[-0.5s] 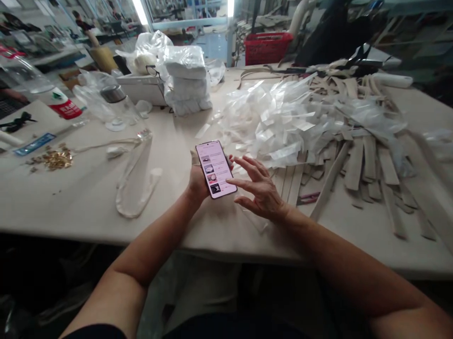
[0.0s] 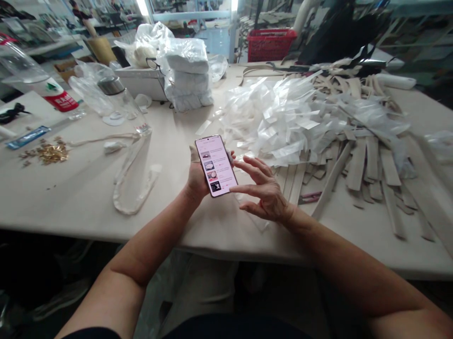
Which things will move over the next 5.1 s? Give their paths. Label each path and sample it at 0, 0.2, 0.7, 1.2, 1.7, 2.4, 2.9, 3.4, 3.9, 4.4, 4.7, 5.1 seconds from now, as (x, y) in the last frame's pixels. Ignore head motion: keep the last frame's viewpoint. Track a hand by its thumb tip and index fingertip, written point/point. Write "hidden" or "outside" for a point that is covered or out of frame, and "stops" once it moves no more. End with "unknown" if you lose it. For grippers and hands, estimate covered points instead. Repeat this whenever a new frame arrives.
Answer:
smartphone: (216, 166) (217, 165) (218, 167) (220, 171) (220, 166) (230, 182) (228, 184) (230, 180) (232, 184) (228, 181) stops
left hand: (190, 145)/(223, 143) (190, 145)/(225, 143) (193, 146)/(227, 145) (197, 147)/(228, 150) (199, 146)/(227, 152) (209, 155)/(244, 159) (213, 158)/(238, 161) (210, 155)/(240, 157) (213, 154)/(245, 158) (207, 152)/(240, 155) (207, 152)/(242, 156) (202, 151)/(238, 153)
right hand: (235, 207)/(228, 191) (231, 214)/(223, 195) (227, 216)/(221, 193) (239, 199)/(232, 174) (239, 190)/(232, 168) (248, 192)/(237, 168) (283, 176)/(306, 130) (258, 181)/(250, 155) (244, 193)/(234, 171) (242, 205)/(230, 182) (258, 185)/(251, 152) (254, 192)/(238, 165)

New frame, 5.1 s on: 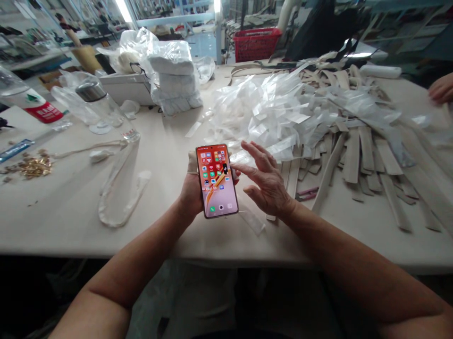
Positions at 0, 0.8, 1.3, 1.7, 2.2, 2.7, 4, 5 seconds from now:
smartphone: (217, 181) (218, 181) (219, 182) (220, 183) (220, 184) (221, 186) stops
left hand: (190, 153)/(228, 153) (192, 154)/(230, 154) (193, 152)/(232, 157) (194, 155)/(235, 160) (194, 153)/(234, 157) (196, 155)/(237, 163) stops
right hand: (244, 192)/(227, 166) (244, 194)/(231, 170) (241, 191)/(231, 162) (238, 191)/(231, 165) (245, 189)/(235, 157) (244, 188)/(236, 159) (245, 189)/(235, 160) (246, 191)/(234, 164)

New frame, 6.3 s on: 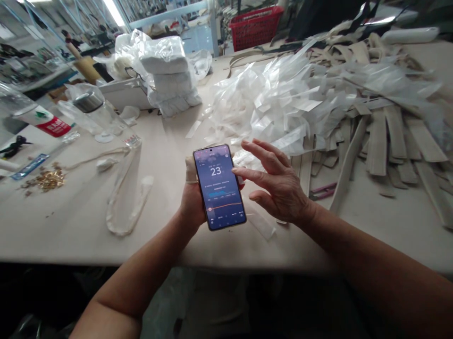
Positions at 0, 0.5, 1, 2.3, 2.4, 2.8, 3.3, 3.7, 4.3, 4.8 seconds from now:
right hand: (244, 199)/(229, 172) (243, 199)/(228, 175) (237, 213)/(224, 184) (251, 170)/(235, 158) (251, 170)/(235, 158) (250, 169)/(234, 160) stops

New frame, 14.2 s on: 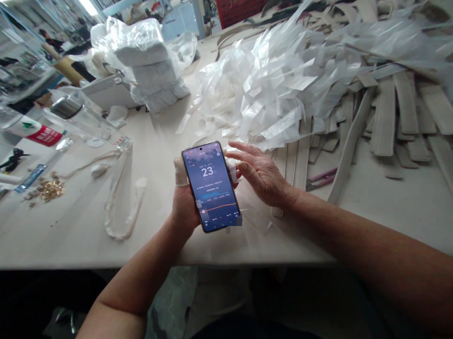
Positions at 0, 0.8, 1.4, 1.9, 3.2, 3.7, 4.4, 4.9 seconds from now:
smartphone: (212, 186) (211, 187) (211, 188) (210, 187) (206, 177) (207, 178) (210, 181) (213, 182)
left hand: (175, 157)/(220, 153) (177, 155)/(220, 152) (176, 156)/(220, 153) (175, 157)/(222, 155) (170, 154)/(212, 145) (172, 154)/(218, 149) (176, 155)/(221, 152) (178, 156)/(222, 154)
right hand: (237, 165)/(222, 156) (236, 165)/(221, 157) (235, 166)/(219, 158) (235, 165)/(221, 156) (234, 184)/(214, 174) (234, 187)/(213, 177) (233, 188)/(214, 176) (232, 188)/(215, 172)

